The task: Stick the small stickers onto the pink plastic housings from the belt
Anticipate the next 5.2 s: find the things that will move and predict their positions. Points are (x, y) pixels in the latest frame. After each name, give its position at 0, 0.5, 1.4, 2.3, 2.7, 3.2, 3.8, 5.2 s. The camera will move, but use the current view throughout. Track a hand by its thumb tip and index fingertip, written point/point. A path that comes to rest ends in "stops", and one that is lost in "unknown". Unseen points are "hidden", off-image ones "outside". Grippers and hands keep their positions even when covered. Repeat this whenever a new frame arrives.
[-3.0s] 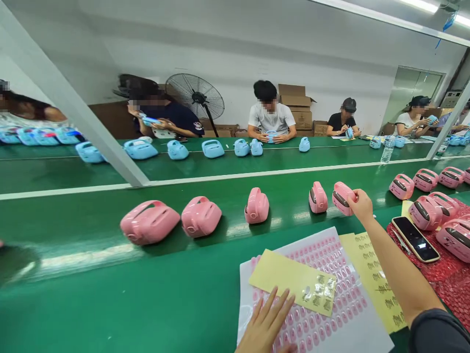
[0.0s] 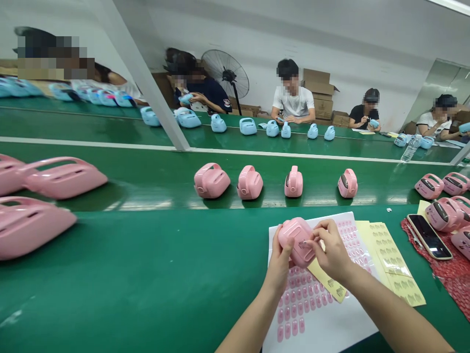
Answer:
pink plastic housing: (297, 241) (250, 229) (250, 237) (252, 238) (247, 238) (275, 236) (299, 247) (350, 180)
yellow sticker backing sheet: (328, 277) (328, 277) (328, 277) (328, 277) (328, 277) (328, 277) (328, 277) (314, 261)
left hand: (290, 233)/(285, 223) (226, 232)/(241, 212) (230, 241)/(257, 220) (242, 243)/(265, 222) (229, 246)/(253, 222) (284, 256)/(269, 220) (309, 269)/(301, 229) (310, 253)/(309, 245)
right hand: (313, 238)/(312, 241) (336, 258)/(331, 253) (279, 225)/(283, 229) (273, 237)/(286, 217) (291, 223)/(288, 218) (305, 208)/(305, 211) (303, 241)/(307, 243) (348, 185)/(350, 189)

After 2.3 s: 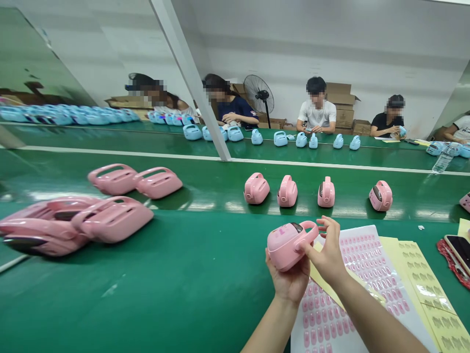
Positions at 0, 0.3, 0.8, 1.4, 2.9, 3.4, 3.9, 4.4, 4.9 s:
pink plastic housing: (289, 245) (282, 244) (311, 246) (336, 260) (390, 189) stops
pink plastic housing: (380, 196) (380, 196) (380, 196) (380, 196) (380, 196) (401, 186) (374, 211) (334, 247) (341, 253)
yellow sticker backing sheet: (330, 278) (330, 278) (330, 278) (330, 278) (344, 271) (343, 271) (342, 271) (345, 278) (344, 281)
left hand: (274, 247)/(293, 228) (264, 249)/(283, 227) (312, 265)/(298, 227) (335, 281)/(328, 239) (336, 264)/(334, 255) unknown
right hand: (302, 244)/(314, 225) (316, 231)/(313, 225) (331, 217)/(331, 220) (330, 251)/(334, 254) (374, 196)/(376, 199) (392, 184)/(395, 182) unknown

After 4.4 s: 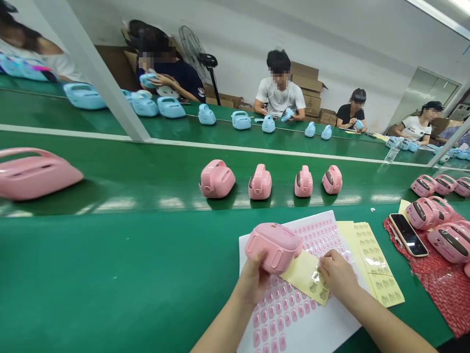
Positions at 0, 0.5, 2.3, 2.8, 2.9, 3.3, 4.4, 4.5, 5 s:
pink plastic housing: (273, 247) (281, 253) hidden (284, 253) (284, 252) (279, 253) (211, 244) (214, 244) (228, 245)
yellow sticker backing sheet: (300, 272) (299, 275) (297, 275) (291, 292) stops
left hand: (265, 243)/(272, 228) (280, 249)/(279, 235) unknown
right hand: (323, 263)/(319, 267) (324, 265)/(317, 271) (321, 274)/(325, 276) (290, 251)/(294, 251) (289, 252)/(294, 252) (293, 249)/(293, 253) (257, 232)/(256, 222) (255, 228)/(262, 216) (246, 236)/(245, 228)

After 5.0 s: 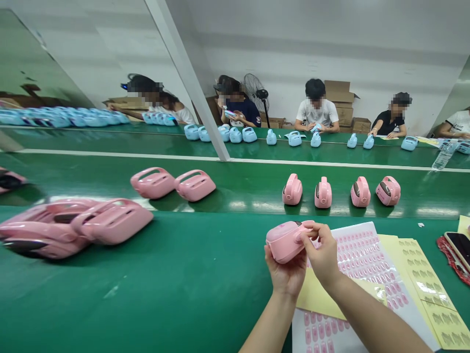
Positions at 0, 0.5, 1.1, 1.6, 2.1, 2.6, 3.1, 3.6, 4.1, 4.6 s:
pink plastic housing: (287, 241) (290, 242) (277, 240) (332, 255) (338, 260) (344, 261) (367, 270) (406, 224) (432, 188) (449, 189)
pink plastic housing: (360, 192) (360, 192) (360, 192) (360, 192) (360, 192) (360, 192) (360, 192) (360, 192) (360, 192) (389, 183)
yellow sticker backing sheet: (338, 297) (338, 297) (338, 297) (338, 297) (338, 297) (338, 297) (338, 297) (338, 297) (338, 288) (338, 281)
left hand: (270, 245)/(288, 227) (270, 247)/(287, 225) (255, 245)/(271, 222) (328, 280)/(315, 231) (332, 282)/(324, 236) (329, 287)/(323, 243) (338, 311)/(336, 256) (339, 286)/(340, 253) unknown
right hand: (303, 234)/(302, 228) (301, 233)/(314, 213) (299, 239)/(297, 237) (332, 236)/(335, 237) (330, 247)/(332, 248) (332, 251)/(333, 225) (348, 239)/(336, 238) (400, 230)/(405, 234) (433, 188)/(436, 189) (380, 189)/(380, 188)

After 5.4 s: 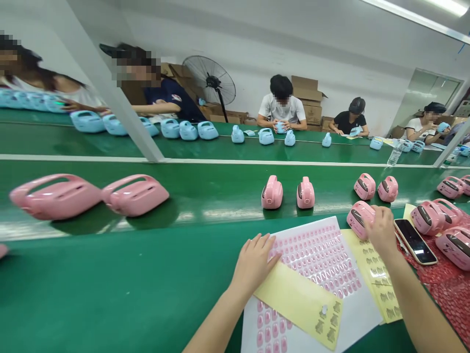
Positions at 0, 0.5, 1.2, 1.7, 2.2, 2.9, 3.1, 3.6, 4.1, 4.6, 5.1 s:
yellow sticker backing sheet: (297, 301) (289, 305) (286, 319) (289, 319) (292, 332) (280, 325) stops
white sheet of pink stickers: (307, 286) (302, 290) (318, 300) (311, 300) (312, 308) (311, 311) (311, 312) (303, 310) (300, 300) (293, 302) (289, 306)
left hand: (275, 254)/(274, 240) (283, 261)/(275, 236) (284, 282)/(285, 264) (295, 271)/(296, 252) (311, 270)/(308, 256) (289, 272)/(288, 271) (291, 268)/(287, 271) (288, 264)/(284, 266) (273, 262)/(279, 254) (269, 256)/(261, 264) (259, 243)/(246, 260)
right hand: (360, 221)/(363, 214) (329, 236)/(329, 218) (334, 249)/(329, 231) (329, 246)/(327, 230) (329, 247)/(327, 238) (329, 243)/(332, 244) (313, 256)/(313, 243) (302, 258)/(302, 252) (301, 245)/(302, 248) (300, 238)/(310, 241) (306, 232)/(312, 238)

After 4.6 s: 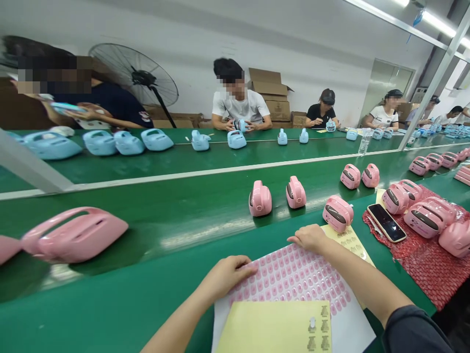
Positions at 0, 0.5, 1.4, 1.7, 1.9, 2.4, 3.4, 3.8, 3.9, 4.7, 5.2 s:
pink plastic housing: (338, 213) (338, 213) (338, 213) (331, 219) (317, 224) (180, 325) (194, 338) outside outside outside outside
yellow sticker backing sheet: (275, 328) (275, 328) (260, 335) (269, 323) (254, 321) (256, 325) (256, 328) (259, 325) (258, 328) outside outside
left hand: (257, 267)/(250, 277) (243, 257)/(232, 278) (253, 283)/(255, 282) (280, 332)/(283, 298) (277, 286)/(281, 258) (182, 324)/(215, 270) (209, 301)/(225, 283) (204, 312)/(224, 284) (198, 316)/(225, 284) outside/(184, 302) outside/(178, 307)
right hand: (288, 240)/(298, 241) (292, 234)/(300, 238) (301, 223)/(298, 220) (341, 208)/(340, 203) (333, 208)/(332, 210) (281, 329)/(275, 320) (292, 309)/(290, 312) (289, 304)/(284, 312) (288, 305)/(283, 313) (219, 337)/(228, 335) (205, 335)/(202, 342)

